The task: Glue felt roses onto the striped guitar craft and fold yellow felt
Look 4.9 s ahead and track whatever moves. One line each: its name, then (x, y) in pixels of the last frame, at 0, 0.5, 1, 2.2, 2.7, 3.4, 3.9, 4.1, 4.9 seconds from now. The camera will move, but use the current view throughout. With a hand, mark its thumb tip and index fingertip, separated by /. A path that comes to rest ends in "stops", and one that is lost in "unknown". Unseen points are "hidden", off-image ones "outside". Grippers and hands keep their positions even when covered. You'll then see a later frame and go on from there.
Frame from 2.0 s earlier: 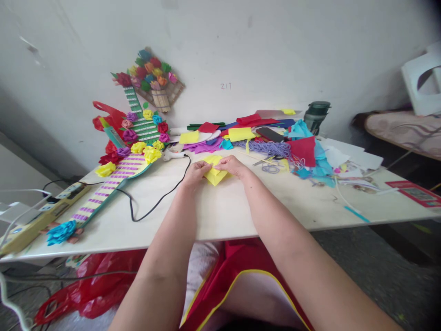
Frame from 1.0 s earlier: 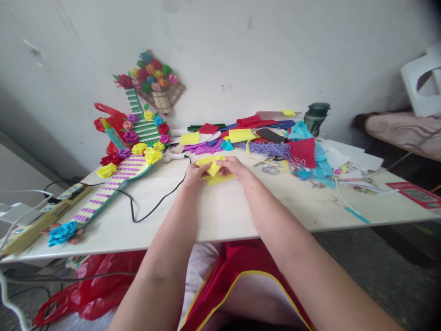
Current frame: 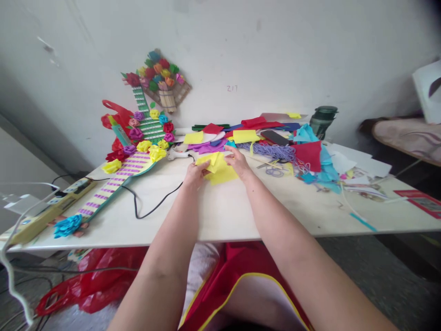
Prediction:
right hand: (224, 159)/(222, 147) (221, 166)/(211, 161) (217, 166)/(210, 164) (213, 164)/(215, 166) (215, 163)/(217, 166) (217, 164)/(218, 167) (225, 153)/(226, 156) (226, 149)/(225, 157) (215, 162)/(219, 162)

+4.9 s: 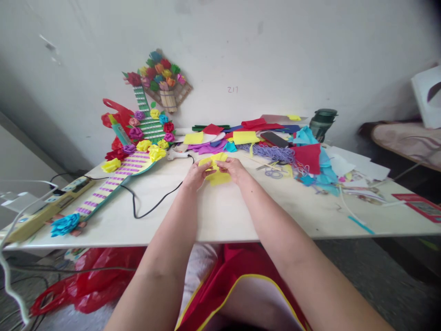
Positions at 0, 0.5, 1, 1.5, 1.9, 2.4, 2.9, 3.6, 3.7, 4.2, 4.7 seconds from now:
left hand: (212, 163)/(212, 162) (214, 162)/(211, 166) (212, 160)/(210, 163) (214, 163)/(210, 166) (216, 166)/(212, 166) (216, 167)/(213, 165) (212, 167)/(212, 162) (210, 166)/(212, 163) (208, 165)/(212, 163) (210, 167)/(211, 163) (203, 159)/(205, 159)

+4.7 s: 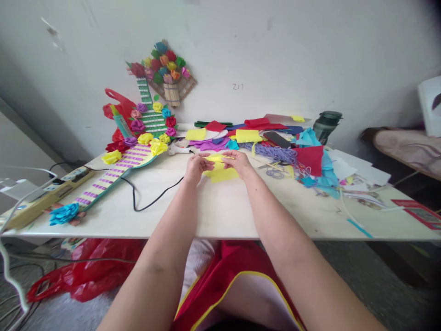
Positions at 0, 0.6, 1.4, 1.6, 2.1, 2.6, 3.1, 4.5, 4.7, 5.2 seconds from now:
left hand: (205, 155)/(208, 155) (215, 157)/(214, 166) (220, 163)/(215, 171) (220, 162)/(215, 170) (219, 161)/(213, 167) (217, 159)/(213, 168) (218, 160)/(212, 168) (209, 152)/(208, 161) (215, 158)/(209, 164) (213, 157)/(209, 162)
right hand: (220, 159)/(223, 155) (217, 158)/(219, 156) (218, 165)/(223, 169) (219, 164)/(223, 168) (219, 162)/(221, 166) (217, 162)/(218, 168) stops

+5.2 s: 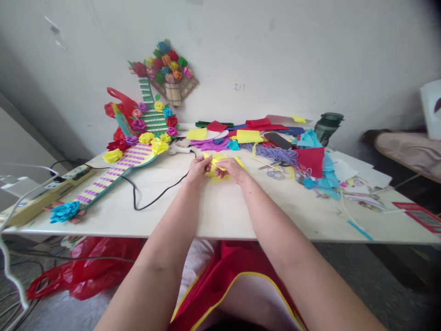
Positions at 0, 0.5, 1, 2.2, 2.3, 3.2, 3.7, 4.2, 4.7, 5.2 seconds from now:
yellow felt piece (folded petal strip): (216, 163) (216, 166) (214, 165) (209, 160) (210, 160) (213, 154) (246, 150) (246, 160) stops
left hand: (213, 157)/(209, 162) (217, 159)/(212, 165) (217, 160)/(211, 165) (203, 151)/(202, 158) (202, 151)/(202, 158) (212, 154)/(209, 161) (214, 155)/(213, 162) (212, 156)/(212, 161) (209, 155)/(208, 160) (201, 154)/(203, 157)
right hand: (213, 162)/(216, 169) (212, 164)/(217, 171) (211, 166)/(216, 171) (212, 164)/(215, 170) (213, 164)/(215, 170) (220, 159)/(222, 162) (249, 154)/(246, 154) (253, 158)/(251, 158) (229, 164)/(225, 163) (225, 174)/(218, 172)

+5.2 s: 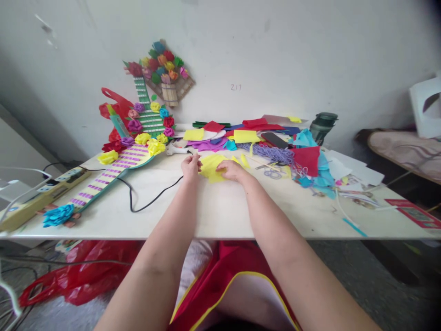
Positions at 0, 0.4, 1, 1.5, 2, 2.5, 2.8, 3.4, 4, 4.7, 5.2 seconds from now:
yellow felt square: (214, 168) (214, 169) (218, 169) (219, 166) (218, 164) (219, 154) (212, 154) (216, 156) (215, 155) (214, 162) (219, 167)
left hand: (198, 154)/(200, 157) (203, 155)/(204, 159) (210, 172)/(217, 163) (213, 174)/(216, 170) (216, 167)/(214, 165) (208, 152)/(210, 163) (199, 147)/(210, 154) (212, 160)/(208, 148) (215, 168)/(213, 150) (208, 155)/(211, 151) (209, 157)/(214, 154)
right hand: (223, 174)/(215, 172) (220, 174)/(216, 175) (221, 170)/(217, 171) (224, 173)/(217, 169) (220, 165)/(218, 167) (224, 155)/(226, 156) (219, 161)/(219, 161) (218, 167)/(212, 165) (220, 165)/(211, 157) (227, 153)/(223, 154) (228, 152)/(227, 157)

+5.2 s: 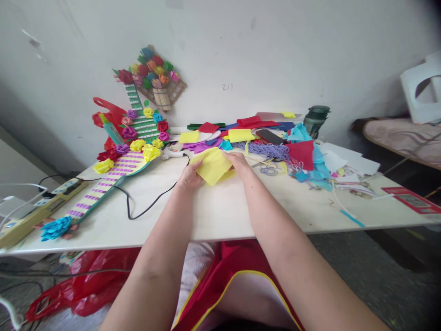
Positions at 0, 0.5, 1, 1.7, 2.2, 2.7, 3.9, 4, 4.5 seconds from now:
yellow felt square: (213, 168) (214, 172) (216, 178) stops
left hand: (204, 159)/(209, 156) (195, 153)/(209, 160) (212, 169)/(208, 171) (211, 170)/(211, 169) (208, 168)/(209, 164) (208, 166)/(210, 166) (212, 167)/(209, 169) (212, 167)/(209, 169) (214, 172)/(212, 167)
right hand: (223, 152)/(222, 157) (222, 162)/(224, 162) (218, 164)/(220, 164) (221, 166)/(219, 162) (223, 165)/(220, 161) (224, 162)/(220, 162) (216, 169)/(215, 162) stops

